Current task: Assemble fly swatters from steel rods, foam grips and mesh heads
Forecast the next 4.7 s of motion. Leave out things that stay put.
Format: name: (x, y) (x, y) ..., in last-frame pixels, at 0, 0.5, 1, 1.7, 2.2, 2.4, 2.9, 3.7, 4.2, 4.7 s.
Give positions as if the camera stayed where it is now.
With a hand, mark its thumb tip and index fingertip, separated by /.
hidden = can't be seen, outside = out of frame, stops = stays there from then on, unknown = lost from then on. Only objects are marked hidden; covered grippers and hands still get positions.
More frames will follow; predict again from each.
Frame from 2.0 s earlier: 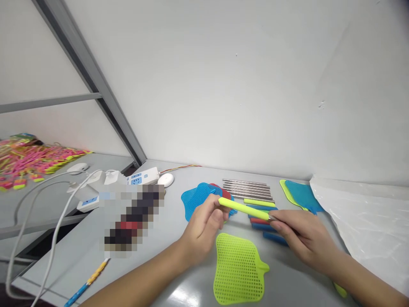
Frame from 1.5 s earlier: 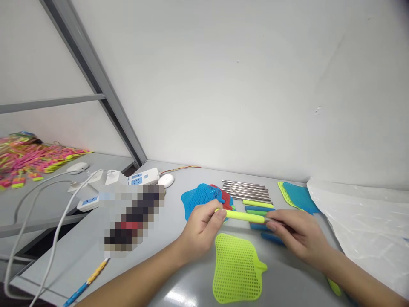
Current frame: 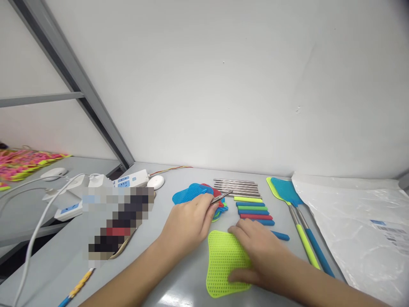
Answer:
telescopic steel rod with lime green foam grip: (215, 200) (218, 202) (222, 208) (228, 218) (227, 220) (227, 219) (230, 218) (232, 222) (216, 240) (215, 240)
lime green mesh swatter head: (227, 263) (232, 252) (254, 187) (265, 185) (265, 186) (265, 186) (265, 185) (264, 187) (263, 189) (261, 191)
left hand: (215, 208)/(212, 210) (217, 210)/(215, 209) (221, 216)/(222, 217) (230, 225)/(229, 231) (230, 225)/(227, 233) (230, 225)/(225, 235) (231, 222)/(233, 235) (231, 221)/(238, 243) (229, 221)/(238, 247) (228, 220)/(237, 247)
right hand: (232, 278)/(233, 243) (238, 263)/(246, 247) (265, 186)/(256, 183) (263, 191)/(256, 202) (263, 195)/(258, 206) (263, 196)/(259, 207) (263, 198)/(260, 210) (262, 198)/(262, 212) (262, 199)/(259, 210) (260, 200)/(258, 211)

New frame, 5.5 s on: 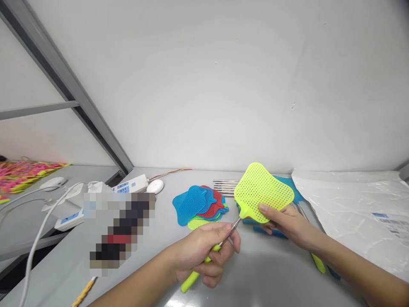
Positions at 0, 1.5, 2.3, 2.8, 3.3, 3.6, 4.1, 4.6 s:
telescopic steel rod with lime green foam grip: (218, 246) (227, 237) (234, 232) (234, 226) (229, 226) (218, 227) (213, 221) (217, 220)
lime green mesh swatter head: (262, 192) (187, 178) (186, 180) (188, 179) (166, 173) (149, 163) (145, 154) (148, 147)
left hand: (229, 223)/(237, 249) (195, 195)/(218, 194) (198, 193)/(213, 193) (213, 199)/(225, 199) (191, 189)/(203, 197) (176, 179)/(190, 186) (199, 198)/(213, 215) (207, 201)/(223, 215)
right hand: (259, 206)/(262, 219) (232, 254)/(233, 266) (238, 241)/(241, 259) (239, 236)/(237, 248) (239, 240)/(241, 255) (233, 247)/(237, 265) (232, 244)/(237, 261) (233, 245)/(239, 260)

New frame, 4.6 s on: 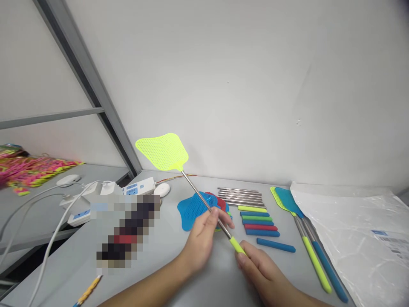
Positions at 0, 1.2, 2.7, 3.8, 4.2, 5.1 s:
telescopic steel rod with lime green foam grip: (222, 226) (207, 221) (224, 227) (217, 221) (219, 222) (211, 224)
lime green mesh swatter head: (164, 152) (112, 124) (146, 137) (105, 132) (97, 120) (59, 196)
left hand: (214, 207)/(228, 222) (185, 192)/(195, 207) (218, 214)/(235, 236) (186, 188)/(197, 202) (216, 214)/(233, 231) (235, 226)/(246, 227)
right hand: (237, 253)/(242, 270) (237, 256)/(243, 276) (242, 245)/(251, 271) (246, 244)/(264, 268) (249, 245)/(268, 271) (279, 237)/(285, 252)

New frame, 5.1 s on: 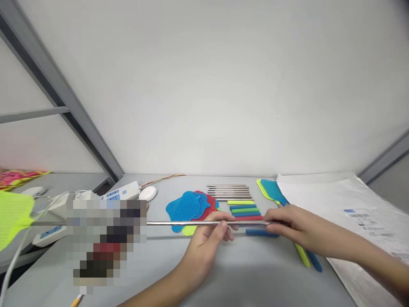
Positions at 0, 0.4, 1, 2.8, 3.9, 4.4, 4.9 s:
telescopic steel rod with lime green foam grip: (201, 223) (196, 243) (198, 230) (198, 206) (199, 234) (197, 226) (196, 233)
left hand: (224, 222)/(235, 222) (256, 236)/(253, 264) (245, 227)/(232, 246) unknown
right hand: (266, 226)/(271, 239) (270, 244)/(270, 250) (296, 241)/(308, 250) (293, 212)/(294, 214) (273, 240)/(280, 239) (271, 233)/(279, 236) (269, 232)/(277, 236)

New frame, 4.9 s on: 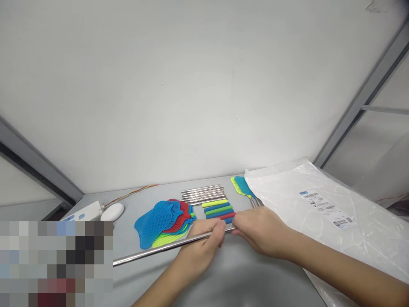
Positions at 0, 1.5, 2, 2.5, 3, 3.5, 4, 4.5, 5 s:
telescopic steel rod with lime green foam grip: (157, 250) (170, 195) (146, 202) (137, 214) (153, 198) (165, 207) (179, 208) (193, 217) (199, 204)
lime green mesh swatter head: hidden outside outside outside outside outside (25, 207) (57, 223) (84, 204)
left hand: (225, 223)/(216, 247) (208, 195)/(201, 214) (189, 198)/(186, 223) (210, 214)/(207, 241) (127, 188)/(147, 195) (167, 195)/(184, 203) (182, 203)/(201, 201) (178, 211)/(194, 204) (129, 198)/(153, 199)
right hand: (233, 232)/(242, 234) (258, 206)/(260, 210) (244, 211)/(243, 212) (219, 227)/(225, 231) (226, 207)/(231, 211) (231, 204)/(237, 209) (228, 212)/(237, 217) (224, 217)/(233, 219) (232, 205)/(236, 208)

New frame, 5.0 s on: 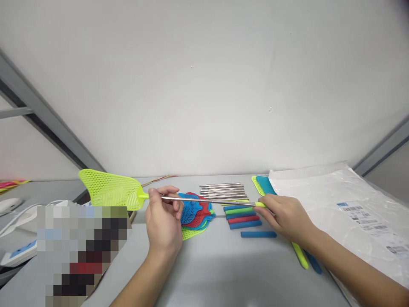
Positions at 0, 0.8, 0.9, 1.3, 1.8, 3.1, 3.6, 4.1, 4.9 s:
telescopic steel rod with lime green foam grip: (224, 202) (250, 209) (253, 207) (254, 208) (254, 212) (256, 206) (277, 182) (300, 214) (281, 219)
lime green mesh swatter head: (113, 189) (176, 194) (180, 188) (183, 195) (202, 209) (201, 200) (232, 174) (268, 188) (269, 181)
left hand: (155, 188)/(177, 191) (190, 200)/(213, 191) (182, 195)/(204, 189) (157, 181)/(170, 186) (199, 192)/(199, 194) (177, 194)/(197, 177) (215, 215)/(224, 193) (230, 226)/(238, 217) (228, 224)/(233, 218)
right hand: (258, 207)/(261, 210) (256, 211)/(259, 216) (257, 210)/(260, 215) (257, 211)/(261, 215) (255, 216)/(259, 217) (260, 210)/(254, 204) (279, 185)/(281, 186) (314, 227)/(307, 221) (277, 215)/(278, 199)

